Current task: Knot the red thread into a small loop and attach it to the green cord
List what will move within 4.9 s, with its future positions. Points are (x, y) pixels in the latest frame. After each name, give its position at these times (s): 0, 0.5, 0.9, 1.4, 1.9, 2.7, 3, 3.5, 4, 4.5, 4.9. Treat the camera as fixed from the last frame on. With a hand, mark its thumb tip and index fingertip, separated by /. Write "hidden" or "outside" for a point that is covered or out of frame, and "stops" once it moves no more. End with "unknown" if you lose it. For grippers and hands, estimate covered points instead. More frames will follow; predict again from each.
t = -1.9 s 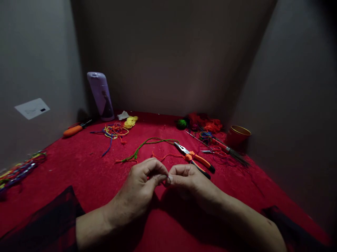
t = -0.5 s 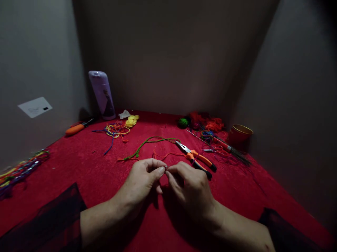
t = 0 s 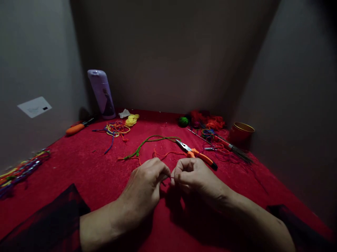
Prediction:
thin dark red thread: (171, 178) (176, 177) (175, 176) (167, 177) (168, 164) (166, 169) (168, 171) (166, 172) (166, 172) (169, 171) (169, 176)
left hand: (165, 174)/(169, 182) (167, 176)/(169, 184) (167, 171)/(176, 181) (167, 167)/(163, 173) (167, 163)/(164, 167) (167, 162)/(168, 168) (169, 166)/(168, 170) (169, 166)/(167, 171) (168, 164)/(164, 170) (171, 168)/(170, 172) (168, 171)/(169, 174)
right hand: (176, 179)/(178, 181) (185, 164)/(185, 162) (191, 152)/(192, 155) (196, 147)/(195, 149) (212, 112)/(211, 114) (169, 169)/(171, 176) (172, 170)/(172, 178) (172, 170)/(169, 175) (174, 173)/(169, 176) (173, 172)/(169, 175) (176, 178)/(175, 184)

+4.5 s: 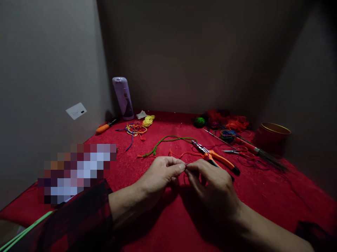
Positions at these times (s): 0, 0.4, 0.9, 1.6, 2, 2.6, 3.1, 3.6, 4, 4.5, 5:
thin dark red thread: (185, 170) (185, 175) (188, 173) (192, 186) (191, 184) (188, 171) (182, 168) (183, 167) (187, 169) (189, 170) (185, 166)
left hand: (188, 167)/(187, 171) (185, 169)/(186, 173) (184, 170)/(185, 176) (190, 180)/(188, 183) (195, 179)/(194, 184) (189, 166)/(189, 169) (187, 161)/(184, 165) (184, 157)/(185, 160) (187, 164)/(184, 170) (190, 166)/(186, 171) (185, 159)/(181, 166)
right hand: (190, 171)/(185, 173) (193, 177)/(192, 183) (198, 170)/(196, 166) (227, 135)/(228, 139) (237, 133)/(241, 135) (197, 155)/(188, 150) (186, 178)/(178, 176) (189, 171)/(186, 179) (192, 172)/(191, 180) (194, 176)/(193, 183) (194, 167)/(190, 162)

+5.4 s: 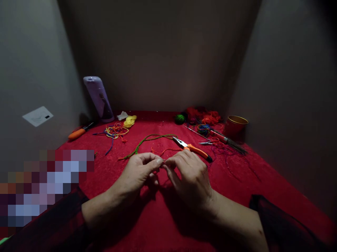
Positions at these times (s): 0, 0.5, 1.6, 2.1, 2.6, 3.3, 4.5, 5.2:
thin dark red thread: (163, 164) (166, 169) (166, 169) (169, 182) (173, 175) (168, 172) (166, 173) (165, 167)
left hand: (164, 159)/(162, 167) (167, 165)/(164, 171) (161, 167)/(162, 174) (164, 179)/(165, 188) (167, 169)/(165, 177) (168, 173)/(167, 173) (166, 170)/(171, 171) (164, 165)/(164, 168)
right hand: (167, 163)/(167, 166) (171, 170)/(170, 174) (194, 177)/(190, 174) (223, 95)/(214, 112) (192, 127)/(189, 127) (170, 168)/(176, 174) (166, 177)/(171, 180) (173, 163)/(168, 164)

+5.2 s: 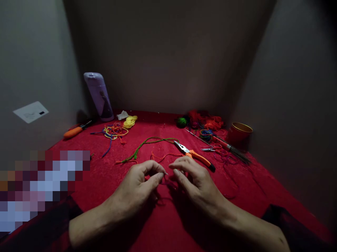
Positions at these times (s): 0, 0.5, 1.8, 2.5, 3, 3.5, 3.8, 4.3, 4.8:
thin dark red thread: (166, 176) (164, 171) (173, 190) (169, 183) (170, 184) (169, 187) (170, 186) (167, 179) (167, 182)
left hand: (166, 174)/(165, 177) (166, 171)/(164, 175) (170, 193)/(171, 198) (167, 186)/(167, 187) (166, 191)/(168, 190) (166, 189)/(167, 194) (166, 187)/(168, 193) (165, 178)/(171, 184) (166, 178)/(168, 182)
right hand: (176, 171)/(170, 172) (168, 178)/(163, 174) (205, 125)/(209, 125) (175, 180)/(174, 186) (172, 174)/(180, 185) (171, 173)/(175, 182) (169, 175)/(173, 184) (166, 178)/(168, 188) (167, 180)/(169, 190)

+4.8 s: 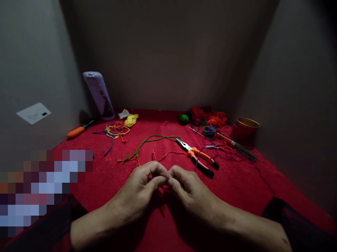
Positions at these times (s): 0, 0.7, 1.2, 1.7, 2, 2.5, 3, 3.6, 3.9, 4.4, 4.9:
thin dark red thread: (168, 181) (162, 174) (166, 175) (164, 171) (166, 173) (168, 175) (174, 188) (170, 189) (168, 186) (165, 181) (164, 182)
left hand: (167, 177)/(168, 181) (163, 166)/(163, 170) (167, 174)/(166, 177) (168, 170)/(166, 175) (166, 170)/(164, 174) (161, 177)/(165, 182) (175, 192)/(170, 192) (173, 192)/(169, 192) (169, 188)/(167, 190) (167, 177)/(166, 179) (163, 178)/(166, 177)
right hand: (168, 178)/(171, 188) (168, 180)/(168, 179) (172, 176)/(169, 179) (168, 176)/(167, 173) (170, 181)/(170, 185) (221, 121)/(223, 136) (214, 120)/(219, 128) (172, 184)/(178, 194) (171, 182)/(178, 193) (166, 179)/(169, 189) (167, 182)/(165, 194)

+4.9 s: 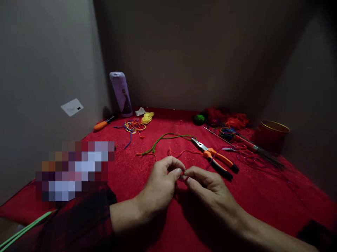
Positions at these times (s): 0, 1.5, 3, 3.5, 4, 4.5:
thin dark red thread: (183, 176) (187, 168) (187, 169) (189, 174) stops
left hand: (182, 172)/(185, 171) (186, 161)/(184, 168) (185, 166)/(185, 174) (189, 169)/(187, 176) (191, 174)/(188, 177) (190, 177)/(187, 176)
right hand: (186, 177)/(184, 187) (198, 171)/(191, 165) (284, 102)/(275, 114) (193, 189)/(183, 178) (194, 171)/(196, 177) (195, 169)/(194, 175)

